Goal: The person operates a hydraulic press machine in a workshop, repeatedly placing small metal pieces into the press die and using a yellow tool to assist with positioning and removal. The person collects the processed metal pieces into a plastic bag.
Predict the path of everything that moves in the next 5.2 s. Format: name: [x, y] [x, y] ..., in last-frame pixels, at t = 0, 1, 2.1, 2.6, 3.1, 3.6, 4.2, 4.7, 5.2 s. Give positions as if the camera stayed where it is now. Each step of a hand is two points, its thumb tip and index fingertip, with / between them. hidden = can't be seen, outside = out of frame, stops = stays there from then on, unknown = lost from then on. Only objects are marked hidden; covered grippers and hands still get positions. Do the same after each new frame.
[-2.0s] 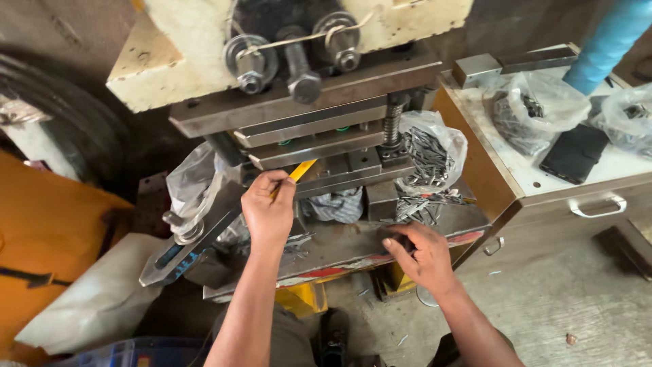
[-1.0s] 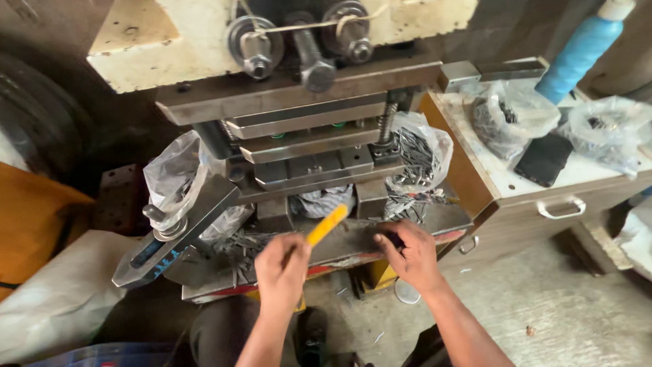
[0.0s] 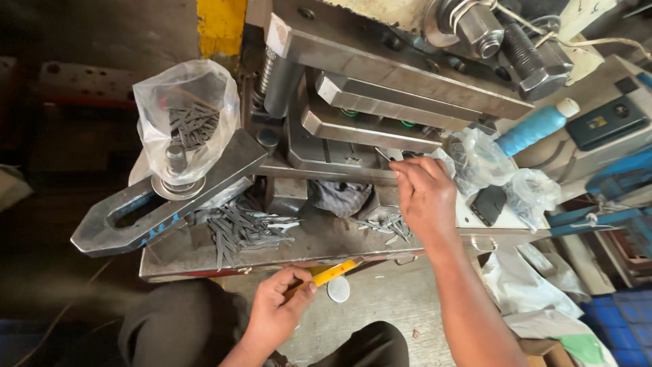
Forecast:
yellow flat blade tool: [331, 273] [333, 273] [333, 271] [330, 270] [304, 255] [289, 256] [281, 257] [304, 254] [317, 258]
thin metal strip: [384, 156] [385, 150] hidden hidden hidden hidden [355, 237] [373, 236] [398, 207]
left hand: [313, 289]/[310, 289] [317, 288]/[315, 291] [318, 288]/[315, 288] [316, 286]/[313, 285] [287, 277]/[285, 271] [269, 274]/[265, 270] [260, 276]/[258, 271] [285, 274]/[285, 271] [300, 277]/[299, 272]
right hand: [398, 171]/[394, 164] [362, 171]/[387, 137] [369, 143]/[388, 130] [368, 162]/[390, 131] [379, 221]/[391, 201] [386, 265]/[401, 246] [359, 253]/[364, 248] [381, 249]/[383, 241] [402, 219]/[408, 211]

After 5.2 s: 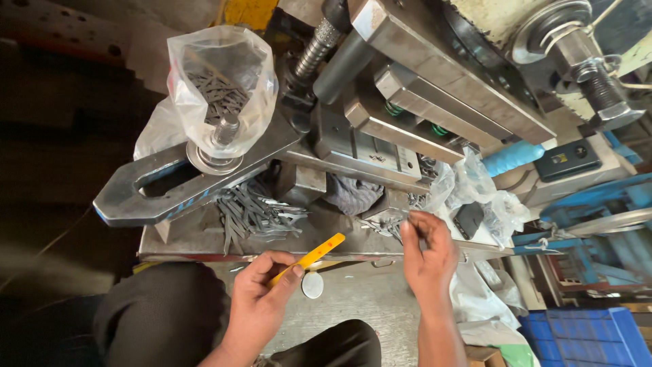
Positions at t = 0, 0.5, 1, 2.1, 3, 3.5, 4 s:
right hand: [406, 224]/[412, 217] [377, 154]/[393, 127] [382, 151]/[391, 125] [364, 170]/[396, 136] [359, 170]/[399, 131] [372, 169]/[407, 133] [350, 192]/[382, 140]

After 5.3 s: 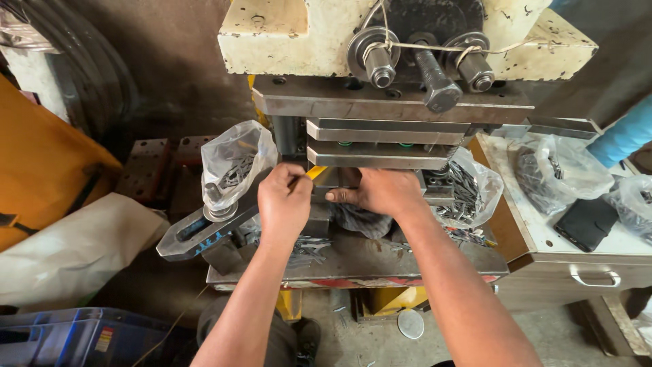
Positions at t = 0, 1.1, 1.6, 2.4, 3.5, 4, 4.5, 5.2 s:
yellow flat blade tool: [314, 172] [325, 178] [325, 178] [325, 186] [314, 212] stops
thin metal strip: hidden hidden hidden hidden [249, 157] [295, 161] [331, 165] [341, 170]
left hand: [305, 176]/[304, 174] [312, 189]/[310, 186] [314, 188]/[312, 187] [319, 204]/[317, 202] [311, 230]/[313, 231] [309, 236]/[309, 234] [304, 237]/[305, 234] [303, 237]/[304, 234]
right hand: [329, 201]/[351, 170] [330, 201]/[351, 152] [326, 201]/[349, 154] [334, 203]/[347, 154] [265, 162]/[258, 151] [344, 200]/[354, 168] [340, 198]/[336, 179] [337, 212]/[342, 162]

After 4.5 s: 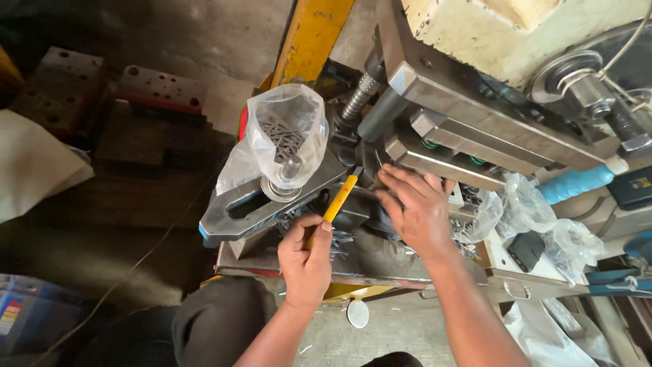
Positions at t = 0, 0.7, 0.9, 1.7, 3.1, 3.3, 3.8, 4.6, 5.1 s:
thin metal strip: hidden hidden hidden hidden hidden hidden hidden [384, 246] [409, 177]
right hand: [378, 195]/[383, 175] [370, 208]/[391, 160] [377, 193]/[400, 147] [378, 201]/[406, 146] [348, 246]/[347, 232] [357, 255]/[359, 246] [365, 256]/[365, 242] [388, 256]/[392, 251] [397, 193]/[409, 166]

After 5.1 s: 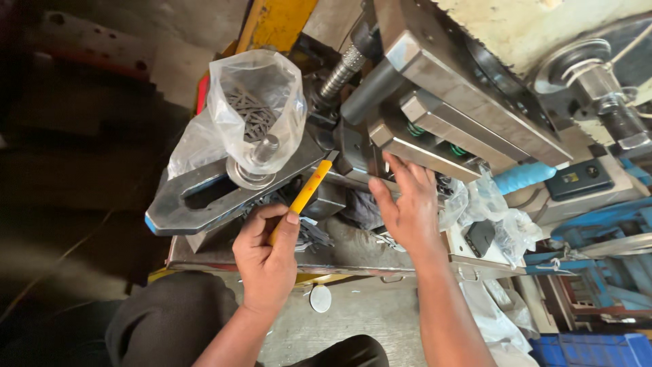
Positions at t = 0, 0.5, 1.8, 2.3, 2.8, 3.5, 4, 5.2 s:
yellow flat blade tool: [309, 189] [316, 190] [319, 194] [310, 195] [277, 218] [239, 248] [221, 276] [163, 295]
left hand: [294, 217]/[291, 216] [301, 218]/[302, 216] [306, 224]/[305, 222] [293, 227]/[291, 222] [259, 243]/[255, 244] [210, 285]/[210, 286] [188, 311]/[182, 308] [135, 335]/[126, 331]
right hand: [374, 181]/[388, 154] [373, 166]/[386, 154] [358, 191]/[392, 151] [356, 192]/[388, 154] [350, 251]/[350, 247] [320, 256]/[328, 247] [229, 245]/[262, 215] [241, 263]/[246, 246]

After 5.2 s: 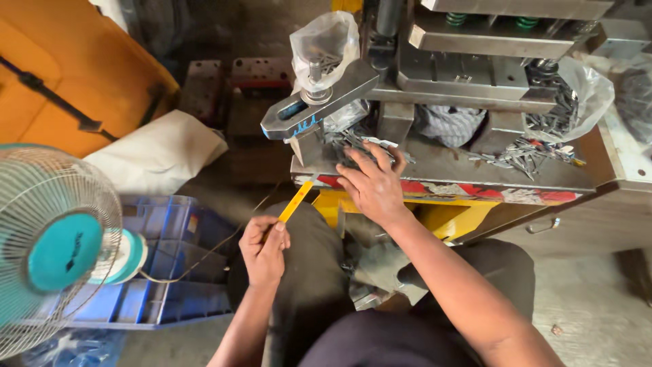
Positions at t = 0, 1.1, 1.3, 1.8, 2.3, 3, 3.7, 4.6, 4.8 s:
yellow flat blade tool: [294, 202] [322, 203] [300, 211] [307, 212] [308, 209] [311, 206] [348, 139] [386, 74] [388, 72]
left hand: [283, 223]/[278, 220] [312, 228]/[306, 226] [285, 234]/[283, 228] [290, 231]/[287, 225] [296, 215]/[292, 202] [302, 206]/[295, 197] [322, 159]/[323, 159] [373, 79]/[372, 77] [376, 79]/[376, 79]
right hand: [341, 182]/[342, 168] [510, 165]/[518, 164] [510, 193]/[517, 190] [460, 175]/[467, 172] [458, 174]/[465, 170] [463, 174]/[470, 170] [454, 175]/[461, 168] stops

